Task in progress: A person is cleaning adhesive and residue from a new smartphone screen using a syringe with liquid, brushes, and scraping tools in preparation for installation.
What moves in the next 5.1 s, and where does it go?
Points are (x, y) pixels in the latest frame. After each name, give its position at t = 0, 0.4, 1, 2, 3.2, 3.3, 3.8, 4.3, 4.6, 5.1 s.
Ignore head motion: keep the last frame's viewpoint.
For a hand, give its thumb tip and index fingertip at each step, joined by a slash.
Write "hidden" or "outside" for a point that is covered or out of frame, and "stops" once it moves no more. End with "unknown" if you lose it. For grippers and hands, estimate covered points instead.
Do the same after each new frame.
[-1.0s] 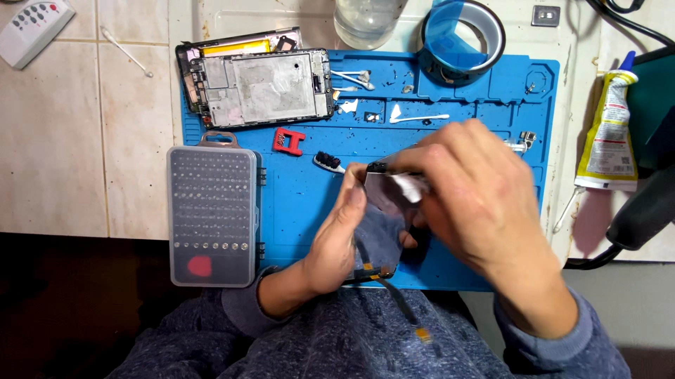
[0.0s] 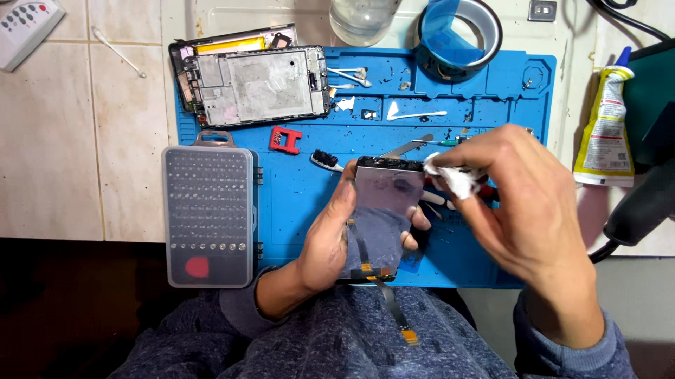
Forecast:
smartphone screen with flex cable: (382, 219) (382, 225) (380, 220) (389, 229) (394, 232) (394, 231) (391, 230) (396, 234) (393, 230) (391, 225)
crumpled white tissue: (454, 179) (406, 188) (461, 158) (476, 106) stops
left hand: (348, 186)/(366, 159) (363, 188)/(387, 189) (342, 180)/(386, 166) (360, 196)/(388, 169) (363, 192)/(411, 182) (360, 189)/(425, 194) (362, 196)/(383, 173) (368, 200)/(389, 181) (364, 197)/(380, 174) (359, 179)/(425, 194)
right hand: (460, 171)/(452, 158) (412, 169)/(405, 166) (453, 149)/(459, 143) (432, 180)/(441, 186) (445, 164)/(443, 181) (457, 162)/(433, 172) (427, 179)/(445, 185) (432, 192)/(419, 180) (426, 179)/(442, 179) (435, 174)/(460, 168)

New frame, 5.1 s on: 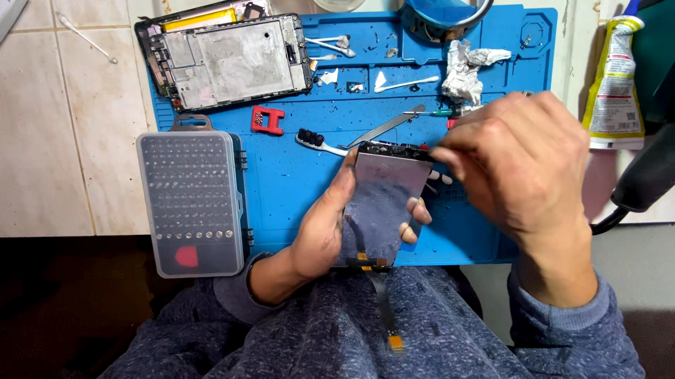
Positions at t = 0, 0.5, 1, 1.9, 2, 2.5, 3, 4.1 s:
smartphone screen with flex cable: (383, 206) (379, 204) (381, 205) (381, 205) (383, 205) (379, 204) (333, 176) (357, 163)
left hand: (347, 159)/(417, 172) (341, 159)/(418, 171) (346, 159)/(414, 167) (349, 170)/(383, 148) (350, 170)/(372, 150) (341, 162)/(396, 151) (289, 151)/(357, 131) (343, 163)/(318, 80)
right hand: (424, 149)/(451, 140) (473, 131)/(470, 150) (412, 148)/(429, 142) (410, 149)/(434, 130) (406, 145)/(433, 128) (480, 125)/(468, 133) (439, 167)/(451, 171) (460, 137)/(458, 126)

